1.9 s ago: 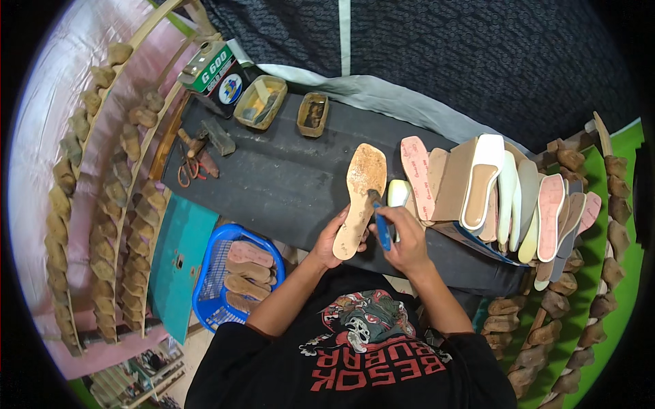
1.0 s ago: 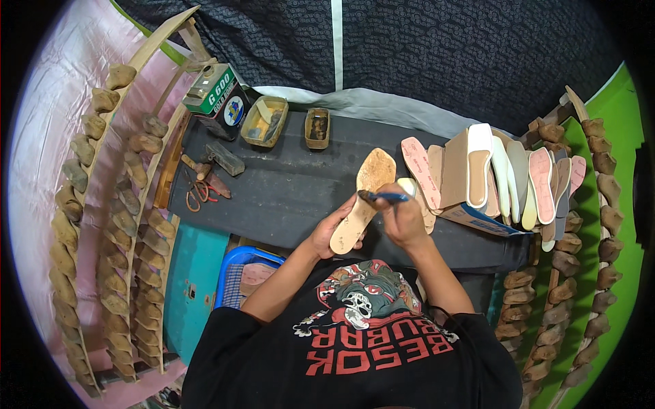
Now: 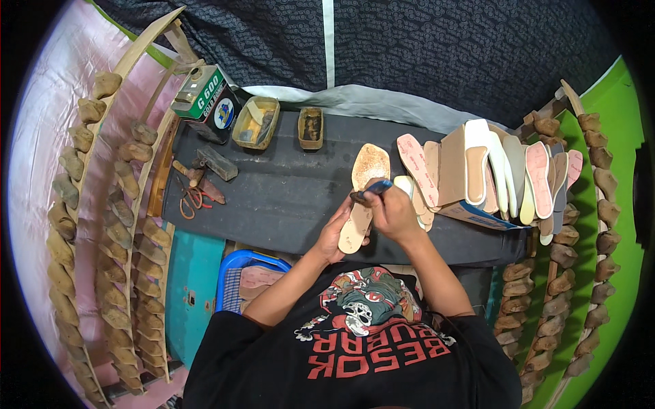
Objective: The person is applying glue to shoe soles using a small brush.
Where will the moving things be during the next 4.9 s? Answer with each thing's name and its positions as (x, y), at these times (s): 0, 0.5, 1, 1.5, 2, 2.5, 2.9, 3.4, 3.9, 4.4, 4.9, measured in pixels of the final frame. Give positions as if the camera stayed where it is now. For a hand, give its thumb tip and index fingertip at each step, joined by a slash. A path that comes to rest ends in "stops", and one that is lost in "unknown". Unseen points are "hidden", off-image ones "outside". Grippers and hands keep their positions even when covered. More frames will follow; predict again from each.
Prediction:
tan glue-coated shoe sole: (364, 196) (368, 202) (375, 211) (370, 194) (371, 190) (354, 188) (328, 204) (325, 199) (316, 181) (338, 141) (356, 143)
small blue-handled brush: (372, 190) (388, 188) (394, 185) (393, 170) (393, 170) (386, 168) (350, 147) (324, 128) (345, 117) (362, 148) (378, 142)
left hand: (348, 207)/(356, 192) (352, 214)/(358, 197) (359, 223)/(363, 207) (353, 207)/(362, 187) (355, 203)/(363, 184) (341, 200)/(349, 185) (318, 215)/(327, 204) (311, 209)/(322, 202) (303, 193)/(315, 183) (324, 152)/(332, 141) (340, 160)/(352, 145)
right hand: (367, 196)/(370, 190) (381, 191)/(385, 186) (385, 188)/(388, 184) (385, 170)/(388, 167) (383, 172)/(386, 170) (382, 170)/(383, 160) (348, 148)/(347, 145) (322, 129)/(325, 124) (344, 116)/(345, 114) (359, 151)/(362, 146) (371, 148)/(375, 139)

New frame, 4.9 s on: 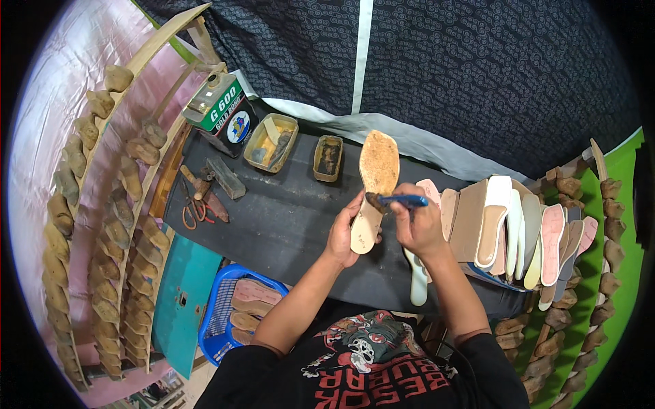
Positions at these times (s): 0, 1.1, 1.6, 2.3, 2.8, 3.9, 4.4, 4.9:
tan glue-coated shoe sole: (375, 189) (384, 183) (401, 203) (376, 217) (375, 214) (388, 220) (379, 212) (375, 214)
small blue-handled brush: (398, 201) (395, 202) (418, 216) (397, 228) (391, 224) (417, 218) (407, 250) (401, 263)
left hand: (355, 206)/(369, 189) (367, 191)/(386, 181) (382, 219)/(400, 202) (354, 234)/(375, 233) (354, 230)/(377, 227) (361, 230)/(385, 230) (358, 228)/(380, 226) (352, 224)/(372, 216)
right hand: (390, 207)/(396, 197) (388, 206)/(394, 199) (412, 219)/(419, 211) (391, 229)/(399, 220) (384, 223)/(392, 218) (404, 223)/(409, 219) (403, 250)/(405, 244) (398, 263)/(400, 256)

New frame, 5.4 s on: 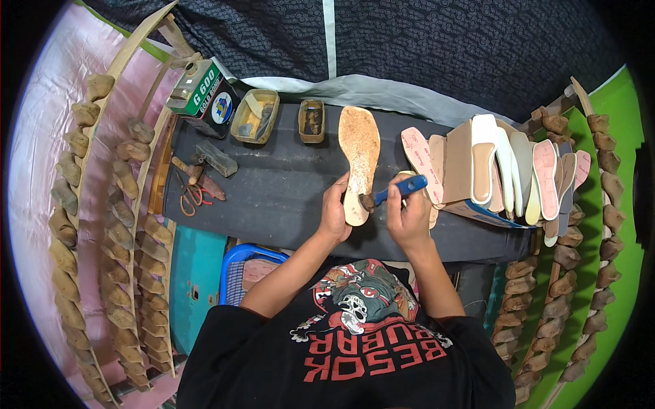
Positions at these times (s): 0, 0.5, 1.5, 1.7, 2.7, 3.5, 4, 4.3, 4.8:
tan glue-coated shoe sole: (359, 164) (354, 161) (351, 159) (353, 161) (334, 190) (350, 179) (368, 172) (362, 167) (361, 163)
small blue-handled brush: (394, 191) (389, 184) (367, 187) (367, 163) (321, 117) (362, 180) (377, 183) (369, 175) (358, 187)
left hand: (341, 180)/(358, 167) (344, 183)/(354, 165) (333, 179)/(349, 157) (332, 181)/(349, 161) (317, 202)/(334, 187) (333, 197)/(353, 182) (350, 184)/(367, 169) (347, 182)/(359, 164) (344, 177)/(361, 162)
right hand: (390, 187)/(394, 185) (382, 181)/(386, 178) (361, 188)/(364, 181) (362, 165)/(367, 157) (317, 116)/(322, 116) (361, 179)/(366, 172) (374, 185)/(382, 177) (366, 180)/(372, 170) (355, 195)/(358, 178)

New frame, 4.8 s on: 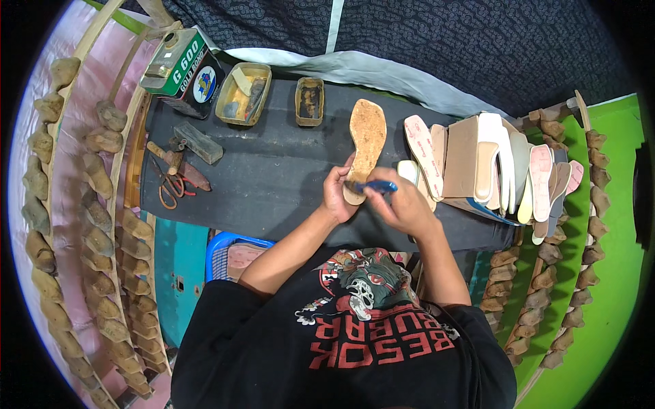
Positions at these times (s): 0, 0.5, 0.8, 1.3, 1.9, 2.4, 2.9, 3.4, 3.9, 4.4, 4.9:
small blue-handled brush: (372, 187) (372, 190) (378, 180) (382, 188) (388, 178) (388, 193) (407, 185) (404, 184) (400, 195) (410, 191) (418, 188)
right hand: (368, 195)/(373, 177) (370, 194)/(375, 179) (373, 185)/(382, 172) (376, 190)/(384, 178) (382, 180)/(391, 168) (384, 192)/(392, 182) (399, 183)/(409, 178) (398, 182)/(408, 175) (393, 193)/(402, 187) (402, 188)/(411, 184) (413, 186)/(422, 181)

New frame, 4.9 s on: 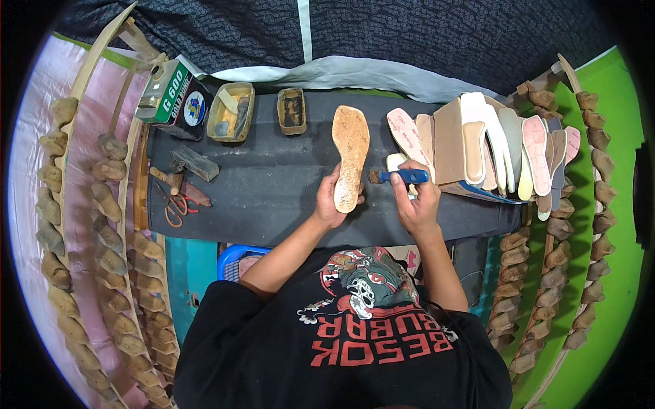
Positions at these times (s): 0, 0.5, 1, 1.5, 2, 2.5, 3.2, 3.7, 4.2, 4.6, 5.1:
tan glue-coated shoe sole: (350, 156) (301, 194) (276, 204) (308, 187) (342, 204) (287, 256) (260, 260) (274, 286) (263, 326) (274, 319) (274, 311)
small blue-handled brush: (399, 177) (320, 118) (301, 128) (293, 123) stops
left hand: (336, 174)/(353, 160) (290, 213)/(308, 200) (271, 225)/(282, 209) (301, 210)/(308, 189) (336, 225)/(335, 208) (300, 273)/(296, 255) (268, 276)/(266, 260) (282, 298)/(280, 285) (274, 333)/(272, 325) (285, 325)/(279, 319) (283, 315)/(281, 310)
right hand: (395, 176)/(403, 169) (324, 126)/(321, 113) (307, 137)/(298, 120) (332, 199)/(323, 185) (357, 214)/(347, 209) (305, 250)/(299, 250) (274, 255)/(270, 256) (283, 279)/(280, 280) (268, 319)/(270, 320) (277, 314)/(279, 312) (284, 307)/(284, 307)

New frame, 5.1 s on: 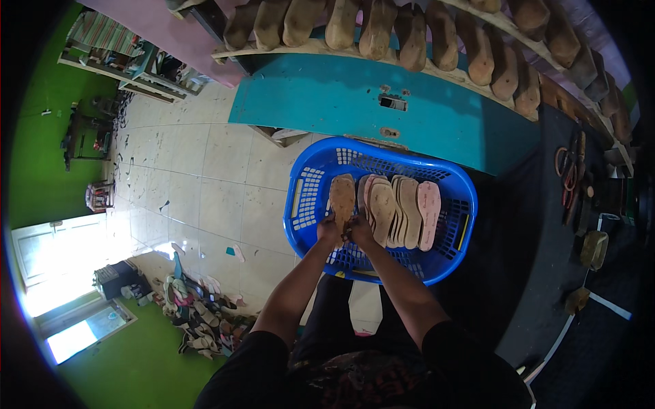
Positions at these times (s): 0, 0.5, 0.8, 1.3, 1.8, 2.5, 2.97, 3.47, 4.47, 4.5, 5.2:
left hand: (338, 221)/(342, 215) (324, 211)/(321, 206) (352, 244)/(354, 231) (402, 274)/(413, 261) (495, 325)/(501, 313) (530, 358)/(522, 361) (503, 369)/(501, 365) (509, 368)/(509, 356) (504, 366)/(517, 352) (504, 365)/(516, 352) (503, 363)/(503, 361)
right hand: (349, 222)/(348, 220) (339, 223)/(342, 220) (371, 248)/(370, 242) (415, 274)/(414, 266) (490, 334)/(487, 327) (508, 363)/(510, 359) (495, 384)/(498, 391) (489, 380)/(483, 389) (493, 375)/(488, 373) (493, 374)/(490, 370) (496, 375)/(494, 374)

